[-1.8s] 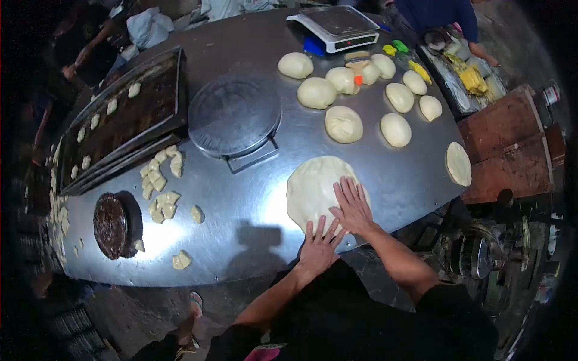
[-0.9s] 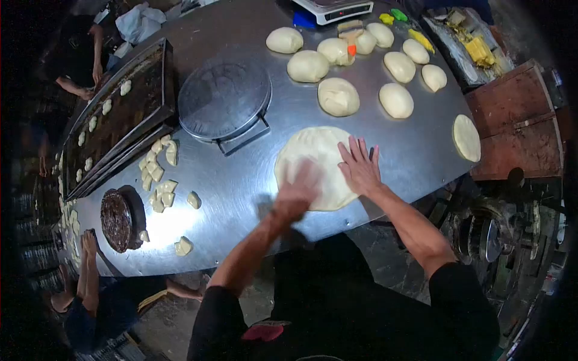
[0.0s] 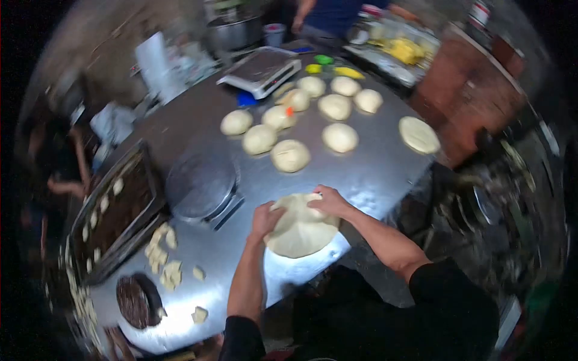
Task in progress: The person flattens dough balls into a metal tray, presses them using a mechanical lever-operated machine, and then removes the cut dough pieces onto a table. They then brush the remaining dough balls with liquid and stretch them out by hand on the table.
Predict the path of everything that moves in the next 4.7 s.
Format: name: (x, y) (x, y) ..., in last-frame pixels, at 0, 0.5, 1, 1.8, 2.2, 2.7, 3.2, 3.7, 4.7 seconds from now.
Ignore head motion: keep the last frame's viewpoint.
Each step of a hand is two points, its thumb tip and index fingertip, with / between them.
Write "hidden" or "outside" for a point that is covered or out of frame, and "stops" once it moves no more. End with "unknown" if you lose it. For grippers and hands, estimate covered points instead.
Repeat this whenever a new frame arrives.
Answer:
pale dough portion: (301, 226) (403, 143) (392, 156) stops
pale dough portion: (340, 138) (340, 138) (340, 138) (344, 161) (284, 254) (286, 248) (288, 234) (284, 236) (294, 229)
left hand: (284, 211)/(280, 209) (385, 140)/(389, 133) (397, 190)/(398, 174) (342, 149)/(330, 149) (267, 246)/(259, 243) (307, 250)/(296, 228) (281, 234)/(269, 214) (271, 248)/(264, 231) (322, 270)/(314, 244)
right hand: (314, 204)/(318, 193) (423, 159)/(420, 150) (369, 146)/(371, 134) (351, 165)/(347, 160) (283, 238)/(285, 227) (292, 242)/(277, 232) (274, 232)/(265, 214) (297, 234)/(293, 222) (279, 216)/(274, 197)

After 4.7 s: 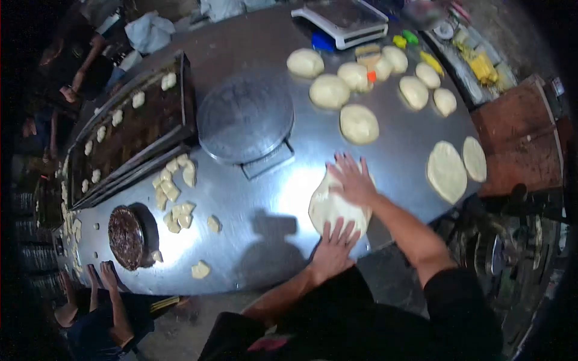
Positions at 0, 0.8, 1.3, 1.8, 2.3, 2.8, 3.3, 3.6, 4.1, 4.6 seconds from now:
pale dough portion: (340, 208) (340, 208) (341, 203) (341, 205) (341, 206) (342, 202) (344, 211) (368, 217) (407, 196) (404, 196)
pale dough portion: (359, 124) (359, 124) (359, 124) (359, 124) (359, 124) (359, 124) (359, 124) (359, 124) (359, 124) (349, 139)
left hand: (354, 261)/(357, 232) (350, 270)/(350, 245) (345, 190)/(344, 162) (337, 254)/(346, 231) (338, 189)/(336, 164) (336, 254)/(342, 232) (335, 198)/(333, 182) (367, 199)/(363, 189) (394, 248)/(397, 240) (337, 205)/(335, 196)
right hand: (331, 189)/(331, 165) (345, 220)/(352, 196) (346, 183)/(353, 159) (355, 234)/(354, 213) (343, 181)/(344, 162) (354, 234)/(353, 220) (372, 192)/(373, 181) (411, 206)/(411, 195) (428, 203)/(421, 197) (344, 133)/(348, 124)

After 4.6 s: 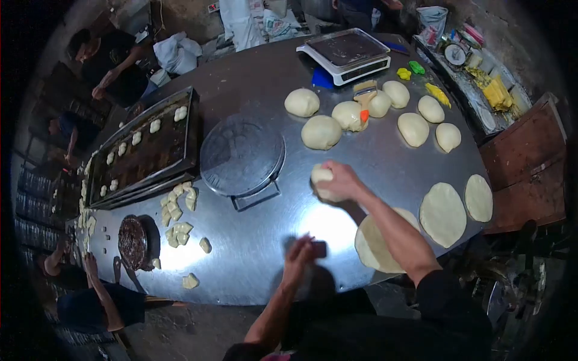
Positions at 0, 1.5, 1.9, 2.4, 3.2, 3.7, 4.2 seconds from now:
pale dough portion: (327, 182) (304, 249) (301, 254) (301, 253) (304, 245) (304, 246) (307, 240)
left hand: (306, 245)/(310, 236) (300, 260)/(295, 231) (291, 292)/(297, 270) (294, 244)/(291, 228) (310, 296)/(316, 275) (313, 303)/(318, 281) (309, 230)/(309, 204)
right hand: (319, 177)/(327, 168) (284, 251)/(283, 223) (301, 282)/(300, 262) (309, 243)/(322, 240) (277, 227)/(288, 204) (294, 248)/(305, 226) (302, 221)/(309, 198)

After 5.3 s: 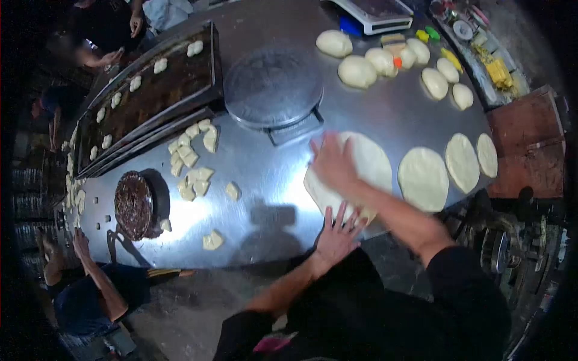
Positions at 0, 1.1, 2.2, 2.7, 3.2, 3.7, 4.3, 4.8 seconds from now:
pale dough portion: (350, 180) (351, 187) (382, 119) stops
pale dough portion: (434, 84) (434, 84) (434, 84) (432, 83) (354, 177) (344, 200) (348, 185) (343, 183)
left hand: (359, 244)/(363, 219) (345, 161)/(335, 156) (407, 161)/(405, 141) (367, 148)/(363, 148) (349, 164)/(338, 151) (336, 189)/(327, 174) (347, 181)/(346, 154) (350, 223)/(351, 194)
right hand: (312, 168)/(312, 147) (380, 165)/(387, 160) (388, 105)/(388, 91) (433, 71)/(439, 72) (380, 160)/(380, 155) (349, 184)/(351, 175) (344, 178)/(340, 156) (351, 189)/(350, 170)

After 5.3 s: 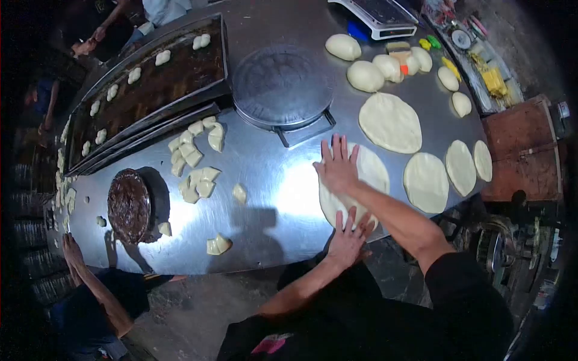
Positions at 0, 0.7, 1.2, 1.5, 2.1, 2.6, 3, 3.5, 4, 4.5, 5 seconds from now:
pale dough portion: (354, 187) (357, 190) (352, 184) (351, 185) (362, 198) (447, 120) (437, 113) stops
pale dough portion: (461, 104) (461, 104) (461, 104) (461, 104) (461, 104) (461, 104) (460, 102) (399, 174) (357, 203) (351, 186) (351, 190)
left hand: (366, 254)/(369, 225) (356, 185)/(351, 161) (347, 201)/(350, 175) (337, 203)/(336, 188) (368, 184)/(362, 176) (452, 94)/(441, 91) (439, 124)/(434, 122) (403, 166)/(381, 145) (356, 193)/(344, 180) (375, 191)/(374, 167) (346, 239)/(352, 210)
right hand: (312, 175)/(319, 150) (360, 174)/(360, 158) (365, 192)/(366, 169) (375, 198)/(371, 183) (394, 193)/(397, 187) (478, 117)/(473, 117) (464, 98)/(468, 100) (418, 155)/(411, 136) (370, 191)/(369, 191) (331, 187)/(335, 159) (359, 212)/(353, 190)

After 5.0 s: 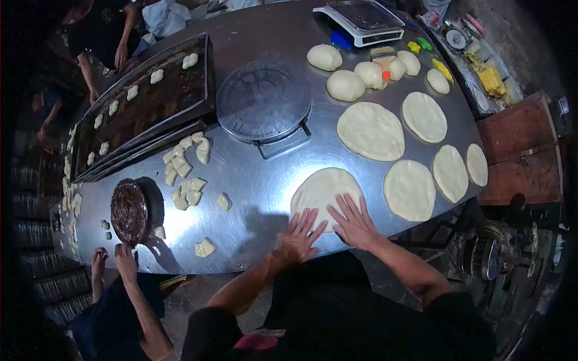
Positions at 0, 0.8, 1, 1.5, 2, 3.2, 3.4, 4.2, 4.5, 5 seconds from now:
pale dough portion: (327, 199) (335, 187) (328, 189) (330, 190) (334, 191) (331, 189) (333, 187) (334, 197) (356, 199) (488, 115)
left hand: (320, 247)/(325, 219) (322, 207)/(323, 201) (339, 231)/(339, 212) (335, 244)/(338, 227) (336, 225)/(336, 204) (344, 251)/(348, 225) (342, 251)/(343, 228) (312, 178)/(307, 171) (345, 181)/(335, 179) (481, 107)/(479, 101)
right hand: (333, 221)/(326, 200) (357, 203)/(357, 193) (333, 187)/(334, 169) (287, 179)/(299, 155) (342, 208)/(347, 185) (310, 173)/(309, 155) (286, 188)/(293, 162) (342, 171)/(345, 163) (391, 186)/(393, 180) (494, 130)/(494, 126)

